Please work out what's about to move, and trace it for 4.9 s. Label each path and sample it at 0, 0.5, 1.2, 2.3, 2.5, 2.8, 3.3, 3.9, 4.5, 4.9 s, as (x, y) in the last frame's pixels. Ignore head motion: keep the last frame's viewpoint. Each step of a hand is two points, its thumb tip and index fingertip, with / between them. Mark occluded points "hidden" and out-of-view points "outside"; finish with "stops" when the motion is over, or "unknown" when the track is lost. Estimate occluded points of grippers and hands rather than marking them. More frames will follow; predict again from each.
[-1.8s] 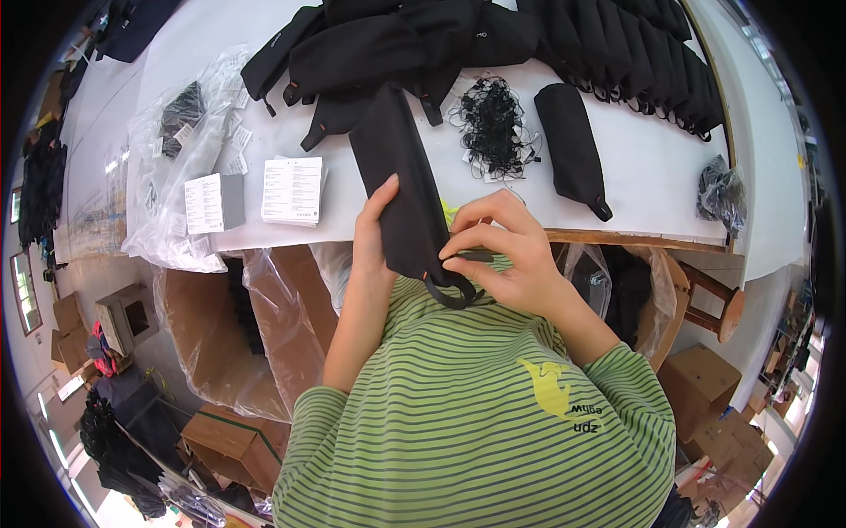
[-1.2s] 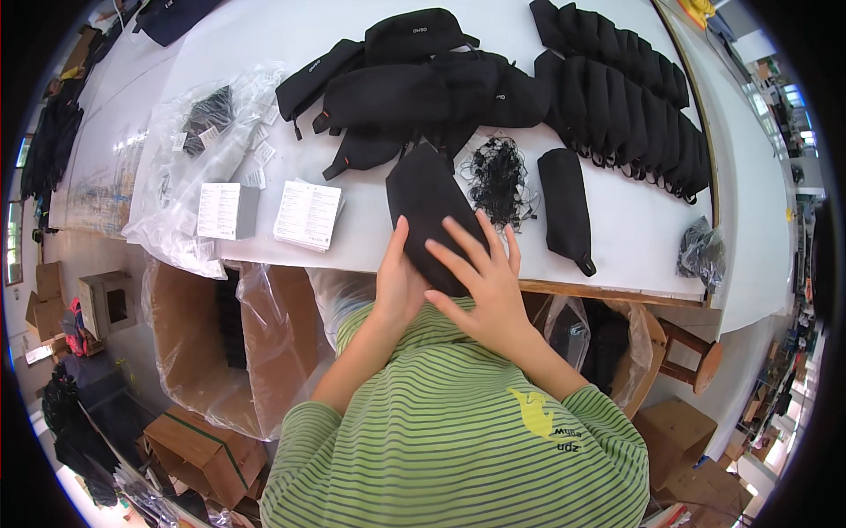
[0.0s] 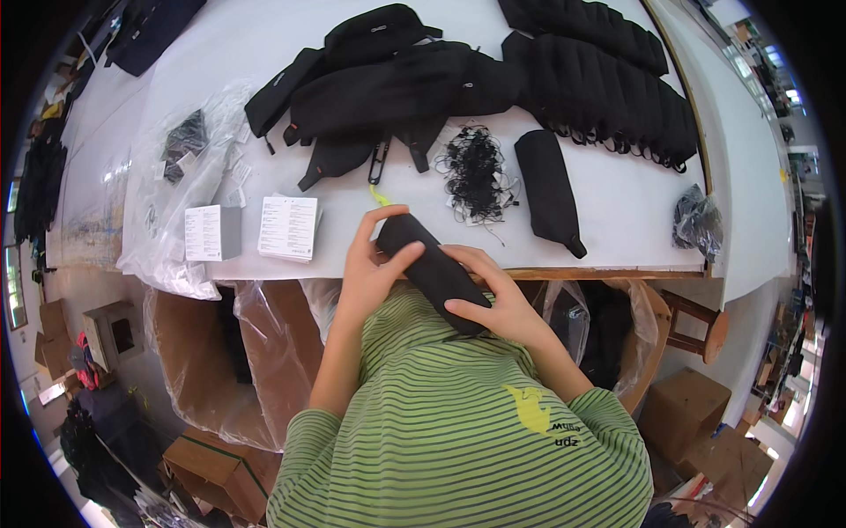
black zip pouch: (431, 271) (551, 183) (562, 186) (571, 199) stops
folded paper hang tag: (288, 224) (286, 223) (284, 225) (299, 242) (317, 247) (347, 246) (398, 253) (401, 259) (420, 291) (442, 259)
thin black tag string: hidden hidden hidden (529, 142) (508, 161) (477, 189) (430, 233) (429, 242) (428, 262) (447, 248)
left hand: (417, 246)/(400, 207) (303, 221)/(261, 205) (293, 221)/(255, 202) (290, 231)/(284, 212) (308, 231)/(306, 218) (382, 259)/(346, 220) (411, 250)/(410, 231) (413, 260)/(413, 237) (423, 253)/(423, 257) (430, 178)/(408, 172)
right hand: (450, 307)/(444, 250) (543, 207)/(575, 172) (527, 215)/(556, 189) (559, 134)/(552, 123) (609, 114)/(602, 103) (508, 187)/(492, 169) (436, 243)/(430, 203) (432, 249)/(437, 237) (435, 266)/(441, 260) (452, 262)/(460, 262)

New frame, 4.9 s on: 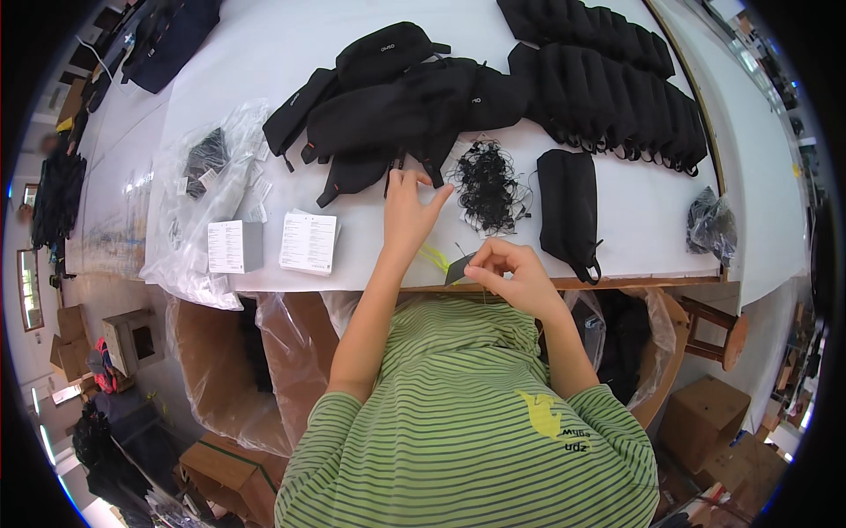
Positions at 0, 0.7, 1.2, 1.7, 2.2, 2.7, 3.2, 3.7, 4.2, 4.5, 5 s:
black zip pouch: (440, 106) (438, 138) (432, 179) (431, 185) (431, 185) (431, 185) (452, 185) (498, 214) (450, 267) (451, 278) (447, 276)
folded paper hang tag: (459, 269) (459, 235) (463, 235) (470, 235) (468, 238) (464, 246) (514, 261) (576, 255) (519, 285) (517, 295) (514, 309)
thin black tag string: (464, 259) (471, 238) (466, 243) (460, 250) (459, 266) (457, 273) (520, 281) hidden hidden hidden hidden
left hand: (448, 191)/(427, 185) (443, 227)/(439, 217) (442, 259)/(441, 247) (433, 263)/(429, 255) (455, 274)/(451, 268) (453, 274)/(451, 268) (438, 178)/(459, 170) (461, 211)/(476, 202) (421, 273)/(431, 258) (419, 280)/(427, 263) (417, 287)/(430, 269)
right hand: (468, 272)/(476, 272) (469, 246)/(477, 246) (457, 261)/(459, 251) (494, 248)/(499, 237) (472, 256)/(476, 258) (464, 264)/(474, 267) (529, 278)/(535, 279) (618, 280)/(605, 282) (504, 285)/(501, 257) (496, 319)/(491, 282) (497, 336)/(508, 288)

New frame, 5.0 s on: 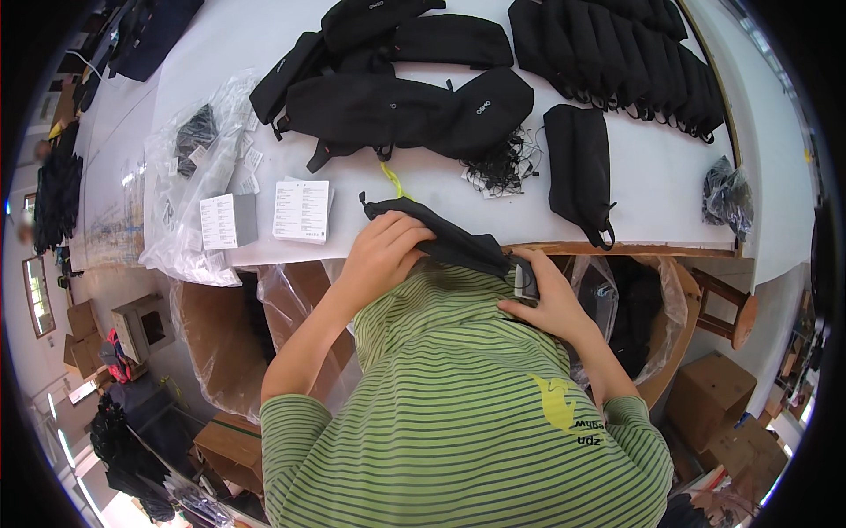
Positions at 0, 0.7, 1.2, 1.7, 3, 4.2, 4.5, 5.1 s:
black zip pouch: (447, 240) (464, 247) (482, 293) (470, 256) (426, 196) (368, 195) (380, 189) (451, 213)
folded paper hang tag: (521, 275) (654, 221) (557, 172) (477, 228) hidden hidden hidden hidden
thin black tag string: hidden (586, 237) (542, 244) hidden hidden hidden hidden hidden
left hand: (416, 253)/(429, 233) (437, 266)/(436, 254) (461, 326)/(459, 308) (456, 286)/(455, 266) (259, 164)/(249, 156) (407, 230)/(400, 196) (400, 208)/(395, 186) (461, 237)/(462, 215)
right hand: (503, 304)/(514, 252) (651, 219)/(643, 218) (574, 166)/(544, 178) (487, 231)/(516, 233) (477, 228)/(485, 213) (437, 237)/(448, 223) (480, 197)/(475, 197) (502, 148)/(507, 140)

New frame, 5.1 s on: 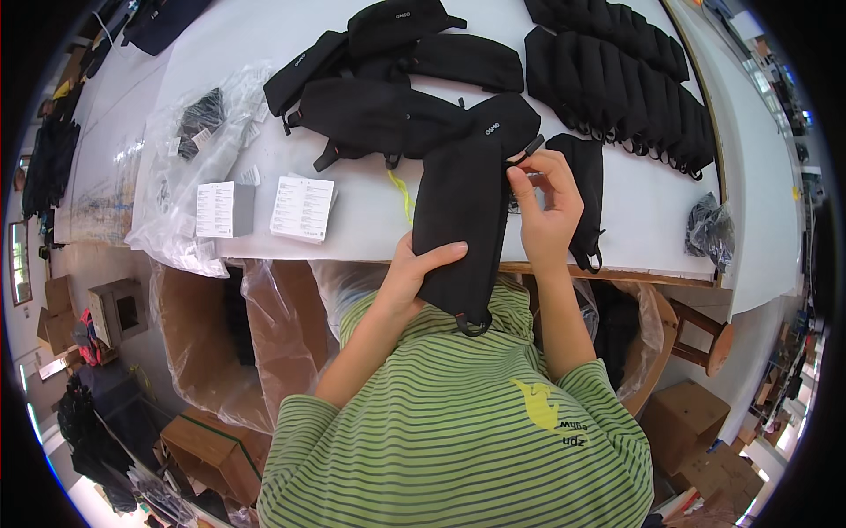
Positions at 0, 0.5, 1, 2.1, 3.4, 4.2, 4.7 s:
black zip pouch: (461, 224) (423, 210) (416, 210) (442, 228) (617, 193) stops
folded paper hang tag: (303, 206) (303, 206) (303, 206) (303, 206) (300, 205) (302, 224) (368, 226)
left hand: (463, 249)/(462, 229) (423, 220)/(437, 212) (419, 219)/(430, 211) (447, 232)/(427, 203) (296, 208)/(267, 197) (288, 224)/(268, 210) (401, 241)/(360, 192)
right hand: (511, 170)/(516, 163) (464, 259)/(468, 248) (471, 266)/(475, 235) (448, 281)/(454, 205) (602, 203)/(627, 181) (535, 159)/(541, 156) (591, 120)/(585, 124)

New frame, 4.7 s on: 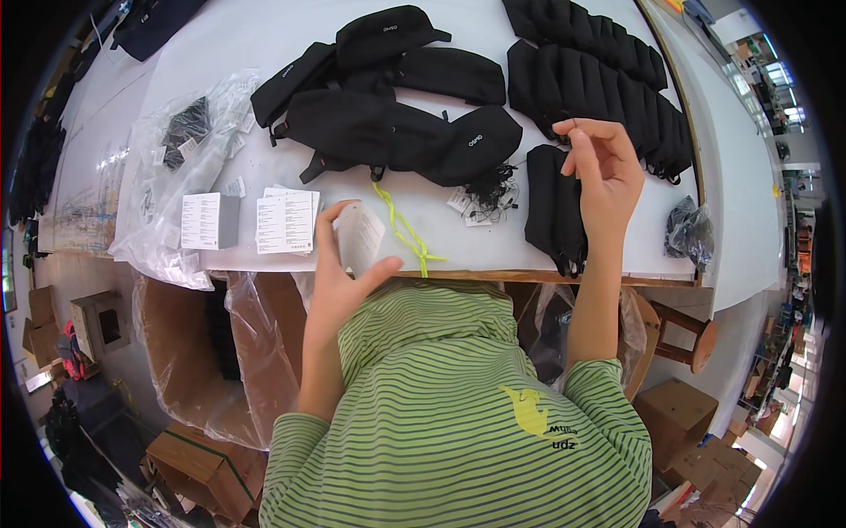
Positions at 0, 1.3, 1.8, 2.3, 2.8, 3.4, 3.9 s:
black zip pouch: (340, 125) (340, 125) (340, 125) (340, 125) (340, 125) (342, 124) (388, 177)
folded paper hang tag: (358, 236) (429, 253) (420, 262) (428, 292) (429, 273) (549, 187) (445, 256)
thin black tag string: (560, 135) (488, 222) (449, 236) (441, 257) (425, 260) (583, 177) (439, 263)
left hand: (389, 251)/(348, 203) (446, 267)/(431, 223) (431, 258)/(432, 237) (421, 259)/(431, 253) (415, 256)/(417, 258) (286, 138)/(280, 124) (378, 218)/(365, 229)
right hand: (575, 131)/(570, 134) (490, 222)/(494, 222) (449, 249)/(456, 241) (445, 264)/(451, 254) (433, 271)/(438, 270) (583, 191)/(581, 189) (443, 268)/(445, 265)

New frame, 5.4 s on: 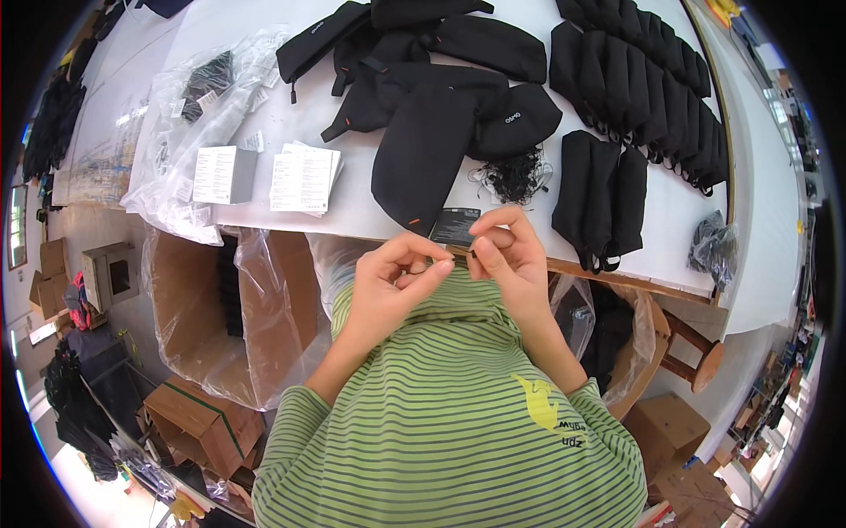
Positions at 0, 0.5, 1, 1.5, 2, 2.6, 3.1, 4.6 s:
black zip pouch: (422, 156) (422, 156) (422, 156) (422, 156) (446, 174) (416, 145) (448, 183) (433, 224)
folded paper hang tag: (456, 226) (452, 227) (455, 232) (463, 225) (511, 220) (531, 193) hidden (595, 154)
thin black tag string: (457, 256) (451, 270) (460, 272) (461, 265) (508, 257) (530, 233) hidden (549, 210)
left hand: (445, 264)/(440, 258) (450, 276)/(445, 273) (455, 283)/(452, 277) (459, 274)/(455, 263) (428, 168)/(463, 159) (391, 162)/(402, 148) (407, 202)/(407, 184) (414, 250)/(415, 237)
right hand: (477, 243)/(476, 230) (463, 255)/(462, 242) (466, 266)/(464, 253) (469, 258)/(471, 247) (536, 248)/(537, 236) (562, 231)/(560, 221) (486, 247)/(511, 186) (608, 153)/(580, 159)

